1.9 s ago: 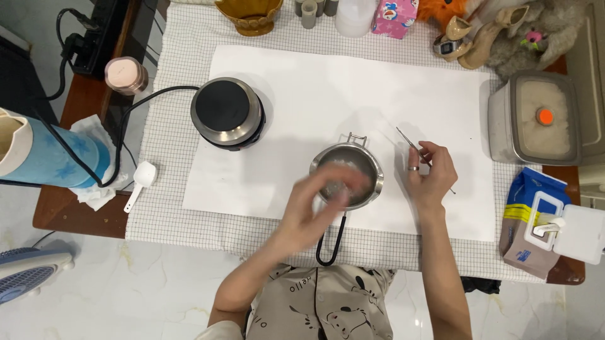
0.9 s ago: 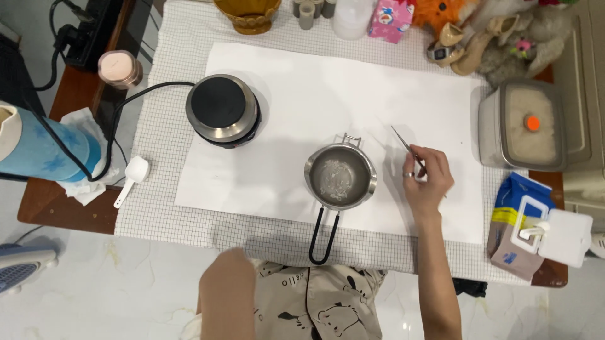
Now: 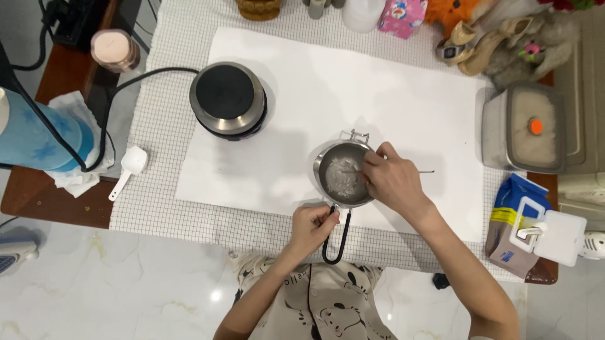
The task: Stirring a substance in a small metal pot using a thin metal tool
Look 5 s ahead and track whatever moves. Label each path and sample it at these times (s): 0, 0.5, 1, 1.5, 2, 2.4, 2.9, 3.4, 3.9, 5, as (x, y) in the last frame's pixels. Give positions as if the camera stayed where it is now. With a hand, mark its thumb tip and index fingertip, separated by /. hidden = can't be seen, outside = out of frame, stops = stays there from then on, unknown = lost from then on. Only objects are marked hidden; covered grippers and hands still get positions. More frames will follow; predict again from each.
thin metal stirring tool: (388, 172) (386, 160) (387, 159) (388, 166) stops
left hand: (342, 209)/(327, 228) (339, 210)/(325, 228) (337, 210)/(333, 224) (338, 208)/(331, 225) (338, 208)/(334, 222) (338, 207)/(334, 223) (338, 208)/(337, 222) stops
right hand: (368, 179)/(370, 177) (364, 168)/(366, 167) (362, 163)/(368, 163) (364, 176)/(369, 174) stops

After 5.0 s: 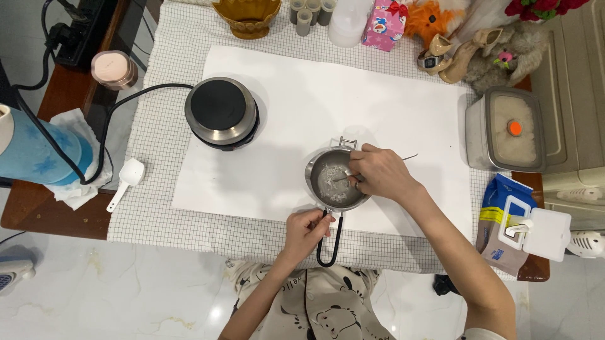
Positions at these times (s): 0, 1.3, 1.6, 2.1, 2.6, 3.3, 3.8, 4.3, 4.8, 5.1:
thin metal stirring tool: (375, 169) (374, 165) (375, 166) (402, 168) (407, 175) (374, 168) (374, 175) (375, 174) (378, 183) (378, 186)
left hand: (331, 214)/(333, 225) (331, 213)/(328, 231) (332, 215)/(329, 231) (332, 216)/(328, 233) (351, 181)/(357, 177) (324, 173)/(330, 163) (322, 181)/(310, 153) (316, 179)/(313, 155) stops
right hand: (353, 182)/(361, 177) (353, 175)/(360, 175) (357, 177)/(361, 175) (380, 178)/(374, 177) (379, 179)/(375, 178) (374, 164)/(379, 165) (374, 173)/(380, 175) (376, 169)/(383, 173) (378, 179)/(382, 184) (378, 181)/(383, 188)

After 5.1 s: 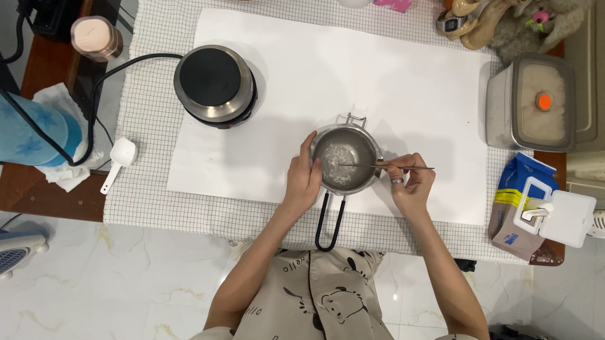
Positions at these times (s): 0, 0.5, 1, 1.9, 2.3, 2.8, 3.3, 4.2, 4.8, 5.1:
thin metal stirring tool: (386, 166) (387, 172) (357, 190) (378, 163) (383, 162) (384, 164) (385, 170) (380, 168) (375, 168) (368, 163)
right hand: (386, 161)/(391, 168) (385, 168)/(391, 173) (351, 198)/(352, 200) (380, 170)/(375, 165) (392, 166)/(383, 164) (386, 169)/(379, 166) (385, 176)/(378, 175) (381, 179)/(374, 174) (372, 178)/(365, 170) (364, 170)/(356, 164)

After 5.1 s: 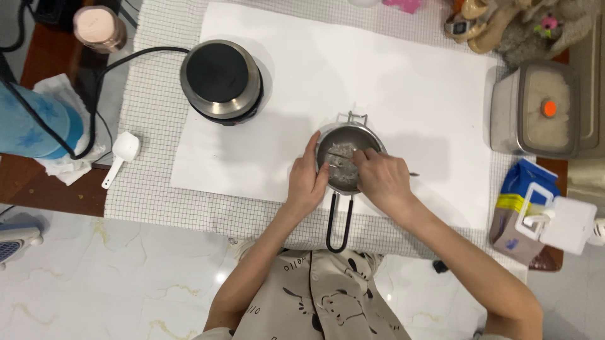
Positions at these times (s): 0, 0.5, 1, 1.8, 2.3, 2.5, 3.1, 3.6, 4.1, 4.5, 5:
thin metal stirring tool: (372, 164) (375, 184) (370, 191) (355, 196) (351, 195) (353, 196) (364, 173) (366, 191) (362, 181) (369, 191) (365, 183)
left hand: (325, 164)/(318, 134) (319, 157)/(312, 132) (318, 155)/(315, 127) (315, 157)/(322, 133) (312, 158)/(320, 136) (313, 157)/(320, 136) (316, 160)/(321, 138) stops
right hand: (368, 171)/(360, 165) (391, 190)/(380, 189) (390, 200)/(375, 195) (374, 209)/(355, 195) (369, 207)/(348, 189) (371, 204)/(349, 187) (369, 194)/(367, 189) (379, 199)/(371, 198) (364, 188)/(359, 191) (373, 196)/(376, 202) (365, 193)/(369, 197)

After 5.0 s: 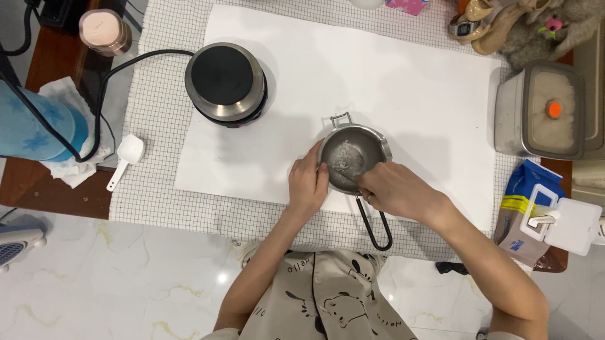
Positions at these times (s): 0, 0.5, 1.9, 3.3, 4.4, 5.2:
small steel pot with black handle: (354, 160) (355, 163) (351, 158) (347, 148) (347, 147) (339, 139)
thin metal stirring tool: (370, 186) (371, 193) (364, 185) (357, 169) (350, 169) (346, 166)
left hand: (321, 164)/(322, 142) (322, 165)/(324, 140) (321, 160)/(320, 137) (332, 176)/(316, 151) (318, 148)/(319, 124) (307, 169)/(307, 147)
right hand: (370, 196)/(374, 200) (376, 199)/(379, 204) (366, 190)/(368, 195) (360, 174)/(365, 180) (348, 163)/(356, 178) (343, 161)/(350, 172)

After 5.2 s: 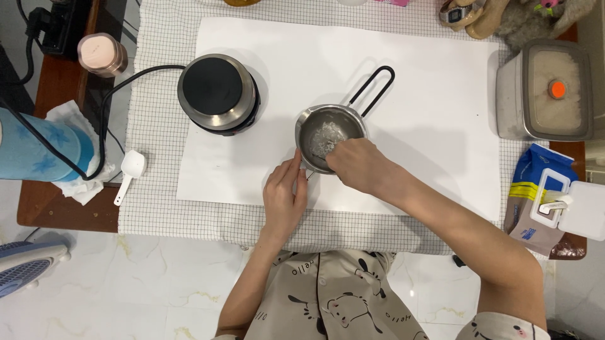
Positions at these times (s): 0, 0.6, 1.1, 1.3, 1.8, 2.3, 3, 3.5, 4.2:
small steel pot with black handle: (331, 139) (327, 138) (326, 137) (326, 135) (331, 136) (339, 176) (339, 173) (336, 164) (339, 167)
thin metal stirring tool: (342, 165) (339, 161) (333, 155) (333, 148) (348, 168) (351, 200) (347, 188) (344, 181) (350, 191)
left hand: (301, 171)/(299, 149) (305, 176)/(301, 155) (307, 179)/(301, 157) (311, 180)/(305, 158) (306, 142)/(295, 115) (309, 163)/(314, 138) (308, 164)/(308, 139) (317, 183)/(301, 158) (305, 175)/(305, 154)
right hand: (339, 160)/(346, 171) (338, 157)/(343, 168) (334, 150)/(341, 164) (334, 143)/(338, 156) (347, 163)/(354, 167) (354, 203)/(356, 208) (349, 187)/(348, 196) (352, 177)/(347, 184) (357, 186)/(356, 195)

